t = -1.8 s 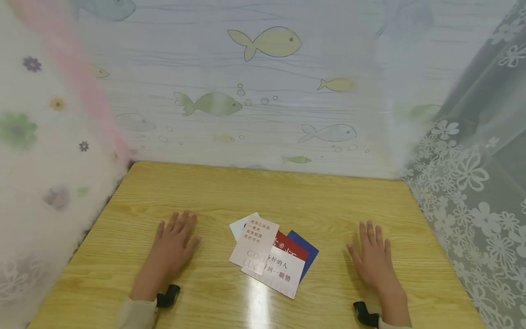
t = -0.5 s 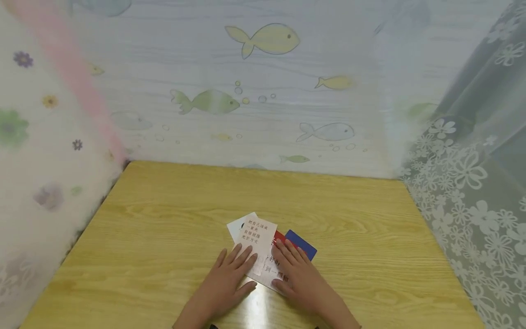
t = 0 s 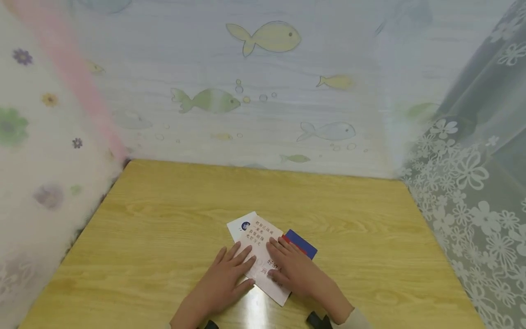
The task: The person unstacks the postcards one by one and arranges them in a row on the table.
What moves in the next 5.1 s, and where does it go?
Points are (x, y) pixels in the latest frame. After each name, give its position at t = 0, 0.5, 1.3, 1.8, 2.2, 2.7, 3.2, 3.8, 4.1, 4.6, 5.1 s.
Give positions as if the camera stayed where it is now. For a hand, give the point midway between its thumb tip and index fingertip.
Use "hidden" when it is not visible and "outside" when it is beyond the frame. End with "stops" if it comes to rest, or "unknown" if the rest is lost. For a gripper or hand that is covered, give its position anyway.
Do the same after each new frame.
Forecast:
pink Good Luck postcard: (256, 244) (262, 249) (260, 251) (261, 252) (261, 252) (263, 251) (267, 245) (271, 237) (274, 228) (278, 210) (276, 194)
left hand: (253, 268) (243, 257) (235, 246) (235, 246) (238, 248) (238, 248) (240, 242) (244, 235) (247, 227) (253, 209) (253, 193)
right hand: (266, 257) (270, 277) (283, 250) (282, 253) (282, 255) (284, 252) (290, 246) (294, 240) (296, 231) (297, 213) (294, 195)

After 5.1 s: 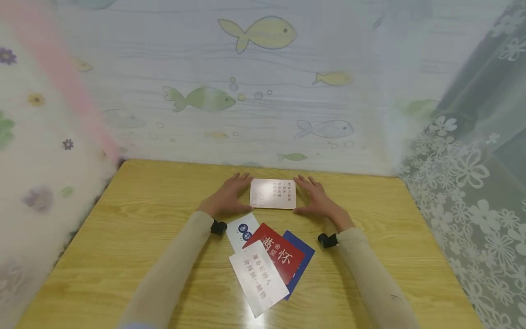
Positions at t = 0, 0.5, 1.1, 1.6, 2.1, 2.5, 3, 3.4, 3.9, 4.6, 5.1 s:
pale postcard with two lines of red text: (259, 277) (259, 277) (259, 277) (259, 277) (259, 277) (259, 277) (259, 277) (260, 277) (261, 286) (263, 291) (265, 287)
white postcard with blue circles: (245, 235) (245, 235) (245, 235) (245, 235) (245, 235) (245, 235) (245, 235) (245, 235) (245, 235) (245, 235) (241, 249)
left hand: (250, 193) (251, 187) (250, 187) (250, 185) (249, 185) (248, 181) (256, 209) (257, 247) (251, 270) (249, 281) (246, 279)
right hand: (292, 194) (289, 188) (289, 189) (290, 188) (290, 188) (293, 184) (298, 193) (279, 253) (268, 305) (269, 308) (278, 297)

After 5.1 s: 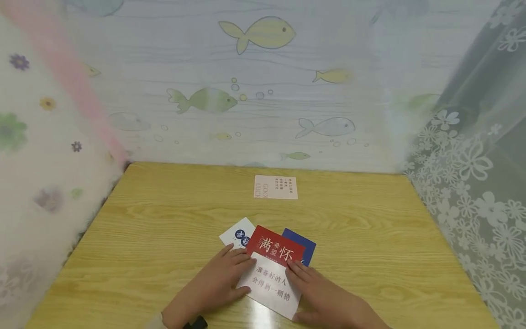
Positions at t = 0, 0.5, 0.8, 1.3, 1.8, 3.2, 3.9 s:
pale postcard with two lines of red text: (270, 285) (271, 285) (271, 285) (269, 274) (266, 268) (251, 237) (236, 209)
blue postcard: (301, 246) (300, 243) (289, 269) stops
left hand: (251, 277) (251, 272) (251, 273) (248, 267) (244, 263) (223, 237) (211, 209)

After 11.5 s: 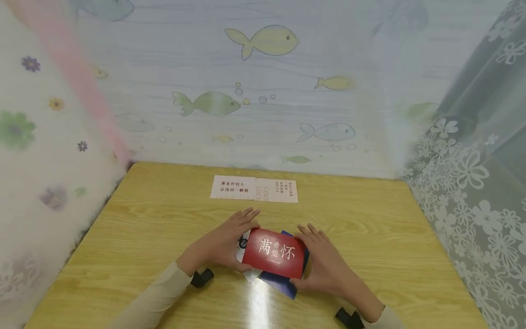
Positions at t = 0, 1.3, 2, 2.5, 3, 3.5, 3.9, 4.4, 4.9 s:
red postcard: (274, 252) (291, 242) (301, 240) (312, 225) (318, 201) (319, 194) stops
left hand: (255, 249) (268, 236) (275, 236) (288, 221) (297, 198) (298, 192) stops
right hand: (289, 257) (315, 247) (325, 245) (334, 227) (336, 204) (335, 196) stops

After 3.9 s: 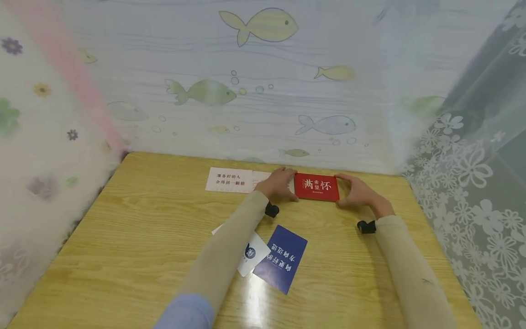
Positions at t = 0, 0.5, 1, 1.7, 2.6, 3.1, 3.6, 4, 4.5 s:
white postcard with blue circles: (246, 249) (246, 249) (246, 249) (246, 249) (246, 249) (238, 245) (238, 253) (237, 255) (233, 252)
blue postcard: (281, 258) (281, 258) (281, 258) (281, 258) (281, 258) (281, 258) (273, 270) (273, 277) (273, 277)
left hand: (295, 185) (295, 185) (295, 185) (295, 184) (264, 190) (238, 263) (230, 261) (232, 269) (222, 259)
right hand: (333, 189) (332, 188) (332, 189) (331, 189) (308, 198) (252, 258) (238, 293) (249, 259) (248, 281)

